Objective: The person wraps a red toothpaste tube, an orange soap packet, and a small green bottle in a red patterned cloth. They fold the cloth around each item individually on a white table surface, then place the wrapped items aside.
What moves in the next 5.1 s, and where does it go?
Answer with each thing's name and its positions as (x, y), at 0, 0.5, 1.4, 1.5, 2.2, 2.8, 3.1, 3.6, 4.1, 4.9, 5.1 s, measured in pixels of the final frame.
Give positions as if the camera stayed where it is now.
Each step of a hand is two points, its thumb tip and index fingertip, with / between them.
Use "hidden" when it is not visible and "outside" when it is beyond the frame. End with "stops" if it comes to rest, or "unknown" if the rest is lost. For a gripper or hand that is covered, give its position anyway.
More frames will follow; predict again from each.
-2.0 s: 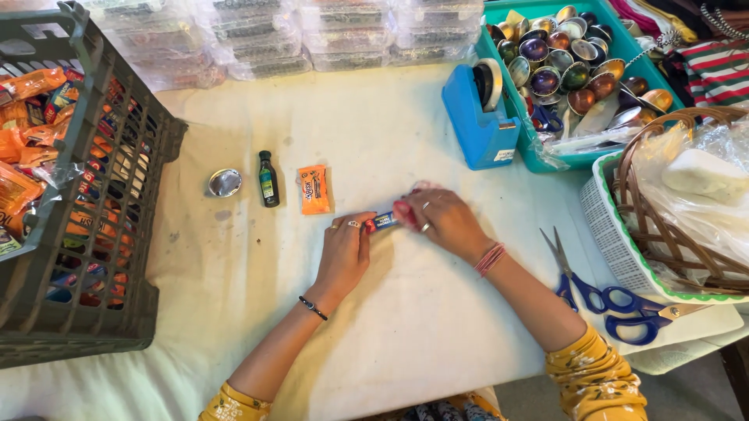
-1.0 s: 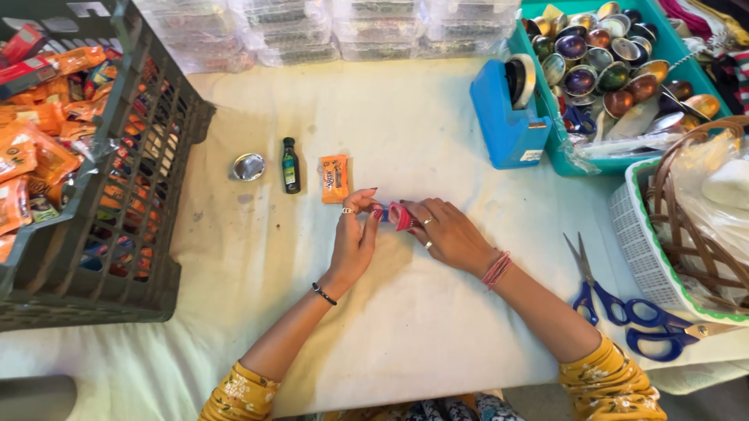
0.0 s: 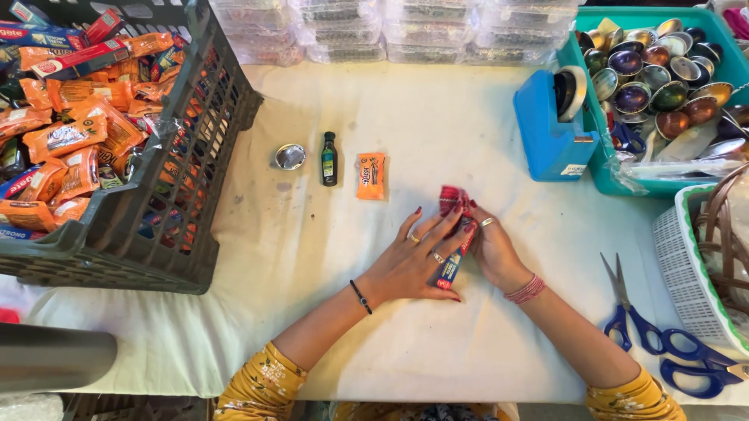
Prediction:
red and blue toothpaste box: (453, 257) (447, 266) (432, 238) (429, 232) (445, 257) (455, 225) (470, 243) (423, 217) (466, 234) (420, 217) (422, 218)
red patterned cloth: (455, 205) (451, 208) (445, 246) (443, 254) (448, 267) (472, 220) (475, 215) (433, 245) (477, 206) (448, 231) (444, 245)
left hand: (460, 301)/(465, 229) (459, 308)/(464, 233) (454, 272)/(434, 200) (449, 270)/(424, 195) (457, 299)/(449, 216) (446, 254)/(439, 216) (458, 278)/(461, 265) (452, 263)/(424, 192) (451, 264)/(447, 237) (443, 257)/(455, 222) (445, 273)/(453, 224)
right hand: (476, 209)/(454, 206) (470, 211)/(448, 208) (454, 230)/(434, 218) (450, 234)/(431, 218) (445, 228)/(441, 209) (480, 208)/(478, 196) (493, 203)/(479, 201) (439, 238)/(421, 234) (486, 202)/(474, 194) (457, 227)/(435, 222) (450, 234)/(437, 217)

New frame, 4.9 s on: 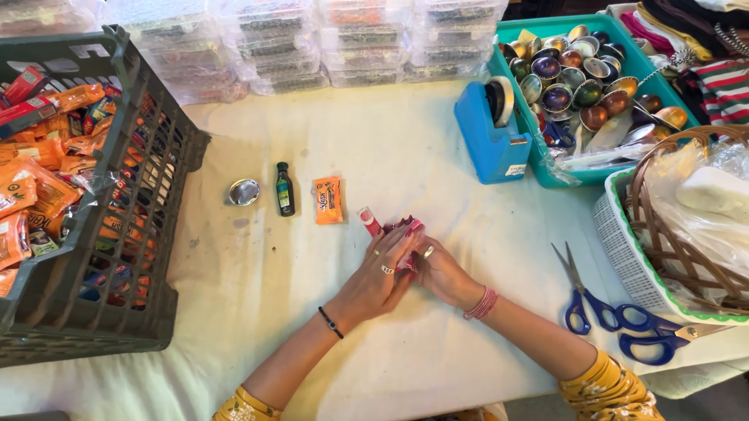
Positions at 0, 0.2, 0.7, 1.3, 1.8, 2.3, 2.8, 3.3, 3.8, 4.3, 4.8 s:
red and blue toothpaste box: (378, 234) (380, 234) (415, 243) (404, 256) (380, 232) (406, 228) (395, 249) (361, 236) (245, 208) (267, 248) (267, 248)
red patterned cloth: (408, 243) (405, 258) (428, 218) (415, 216) (411, 215) (449, 197) (404, 224) (384, 245) (437, 211) (437, 214) (441, 199)
orange soap packet: (328, 200) (328, 200) (328, 200) (328, 200) (328, 200) (328, 200) (328, 200) (328, 200) (328, 200) (328, 200) (373, 211)
left hand: (405, 270)/(410, 235) (408, 286)/(408, 238) (396, 256)/(398, 231) (413, 271)/(407, 244) (405, 267)/(369, 217) (406, 270)/(399, 254) (414, 275)/(398, 238) (409, 266)/(368, 214) (280, 216)/(243, 184) (338, 219)/(297, 179) (362, 208)/(370, 187)
right hand: (415, 238)/(395, 237) (409, 247)/(395, 231) (439, 218)/(428, 212) (421, 228)/(401, 221) (427, 224)/(415, 223) (463, 197)/(440, 197) (412, 237)/(393, 234) (399, 256)/(385, 251) (448, 212)/(434, 204) (447, 214)/(436, 204) (447, 202)/(439, 192)

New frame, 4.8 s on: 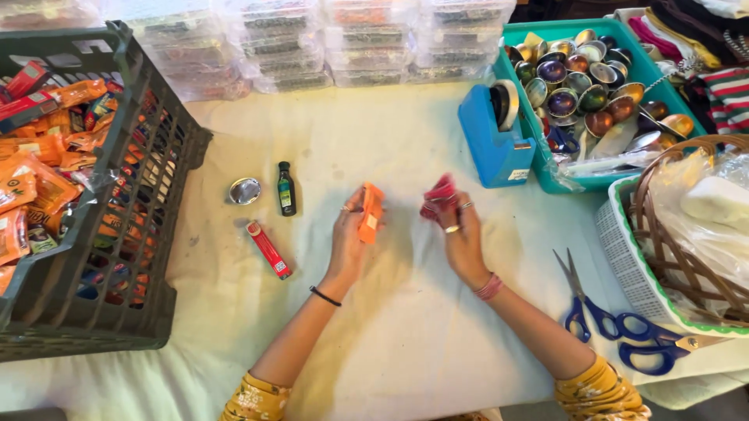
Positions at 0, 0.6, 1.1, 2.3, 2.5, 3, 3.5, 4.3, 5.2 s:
red patterned cloth: (439, 201) (365, 232) (375, 227) (359, 235) (363, 235) (361, 252) (388, 223) (436, 188) (403, 213)
orange soap packet: (370, 213) (389, 212) (380, 246) (376, 212) (380, 213) (380, 214) (390, 251) (400, 222) (410, 245)
left hand: (359, 209)/(367, 188) (339, 209)/(387, 206) (346, 218)/(387, 221) (330, 212)/(375, 205) (327, 206)/(388, 206) (328, 205)/(384, 204) (398, 226)/(378, 210) (389, 220)/(402, 216) (412, 242)/(410, 250)
right hand: (445, 205)/(437, 195) (373, 259)/(362, 224) (384, 246)/(372, 210) (379, 249)/(362, 228) (384, 246)/(370, 225) (375, 259)/(366, 242) (407, 234)/(392, 210) (446, 190)/(437, 184) (410, 211)/(417, 214)

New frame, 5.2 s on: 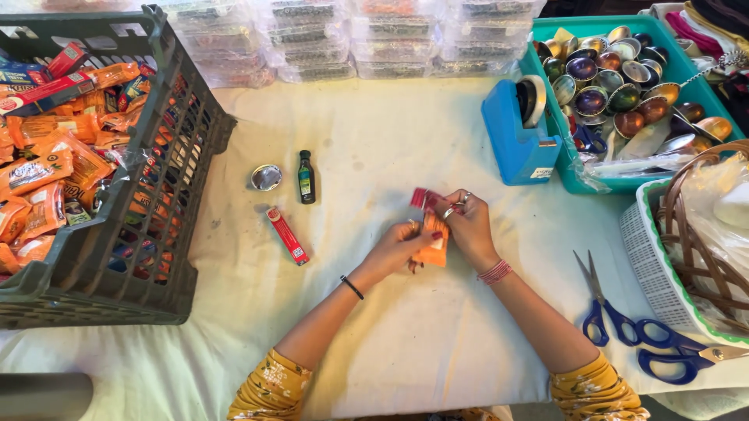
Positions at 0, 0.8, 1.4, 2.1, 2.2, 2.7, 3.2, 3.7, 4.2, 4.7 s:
red patterned cloth: (427, 207) (437, 205) (448, 200) (440, 219) (442, 215) (425, 213) (391, 223) (397, 213) (407, 216) (413, 231)
orange soap packet: (433, 240) (405, 214) (415, 207) (424, 233) (425, 234) (424, 216) (423, 197) hidden hidden hidden
left hand: (435, 237)/(432, 245) (415, 222)/(407, 218) (401, 211)/(407, 203) (424, 230)/(428, 222) (429, 235)/(434, 226) (415, 233)/(422, 205) (378, 196)/(399, 192) (374, 192)/(410, 196) (367, 194)/(408, 206) (377, 193)/(413, 209)
right hand: (434, 205)/(440, 209) (437, 204)/(444, 211) (471, 193)/(451, 192) (441, 208)/(442, 212) (444, 202)/(442, 212) (446, 205)/(438, 194) (408, 243)/(389, 208) (413, 231)/(397, 196) (409, 233)/(408, 192) (414, 243)/(404, 219)

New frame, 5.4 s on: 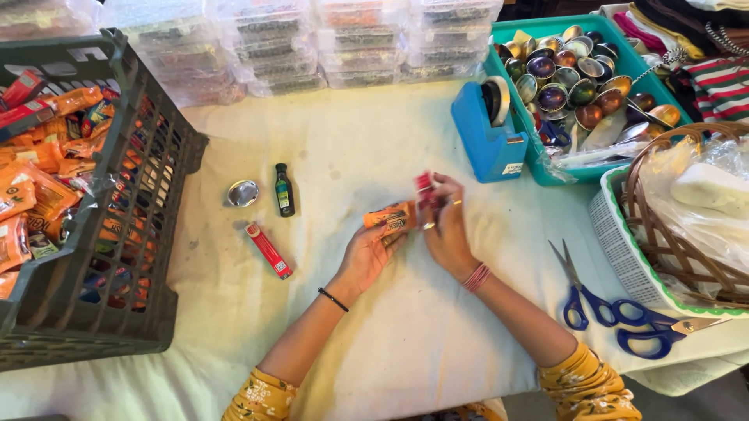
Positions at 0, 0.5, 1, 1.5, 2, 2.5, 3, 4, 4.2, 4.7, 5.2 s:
red patterned cloth: (426, 198) (370, 217) (368, 213) (383, 203) (375, 205) (390, 216) (408, 212) (403, 216) (407, 208) (415, 203) (422, 199)
orange soap packet: (391, 219) (400, 213) (388, 223) (379, 229) (371, 232) (380, 233) (396, 236) (380, 229) (390, 232) (380, 214) (377, 212)
left hand: (383, 222)/(395, 208) (348, 208)/(383, 207) (341, 209)/(387, 206) (341, 210)/(391, 208) (340, 210)/(382, 204) (377, 220)/(385, 207) (401, 236)/(405, 221) (380, 230)/(378, 221) (385, 232)/(382, 228) (369, 222)/(364, 215) (367, 221)/(361, 216)
right hand: (429, 202)/(439, 191) (382, 252)/(378, 212) (373, 266)/(369, 218) (381, 247)/(380, 204) (390, 238)/(381, 203) (401, 216)/(394, 193) (417, 196)/(408, 207) (403, 220)/(399, 228) (412, 211)/(406, 225) (438, 192)/(412, 195) (442, 192)/(424, 188)

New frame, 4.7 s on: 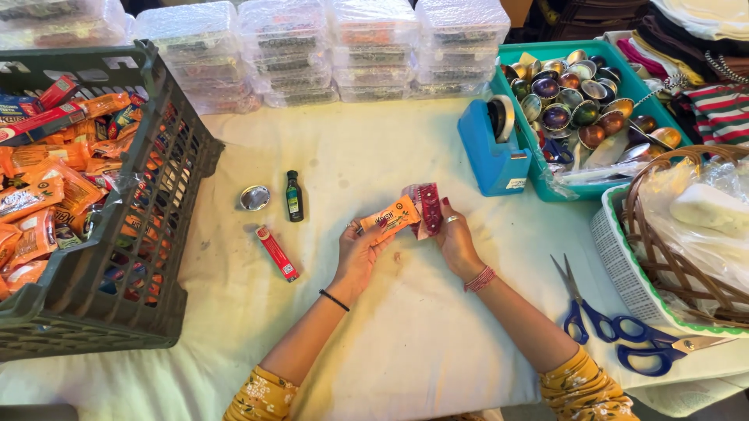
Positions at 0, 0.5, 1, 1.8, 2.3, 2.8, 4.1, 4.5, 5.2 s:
red patterned cloth: (425, 209) (432, 206) (421, 211) (417, 225) (430, 217) (401, 223) (420, 208) (409, 226) (440, 209)
orange soap packet: (391, 219) (388, 217) (392, 220) (405, 247) (395, 237) (370, 224) (375, 214) (389, 223) (395, 232)
left hand: (380, 225)/(375, 219) (378, 225)/(372, 219) (383, 224)/(378, 220) (406, 242)/(400, 226) (392, 231)/(385, 213) (375, 223)/(362, 218) (369, 219)/(355, 206) (395, 232)/(388, 220) (394, 232)/(391, 212)
right hand: (447, 199)/(422, 201) (451, 199)/(434, 196) (426, 214)/(426, 207) (415, 220)/(412, 216) (444, 198)/(423, 203) (415, 221)/(403, 208) (436, 208)/(419, 203) (412, 218)/(401, 218) (449, 195)/(433, 216)

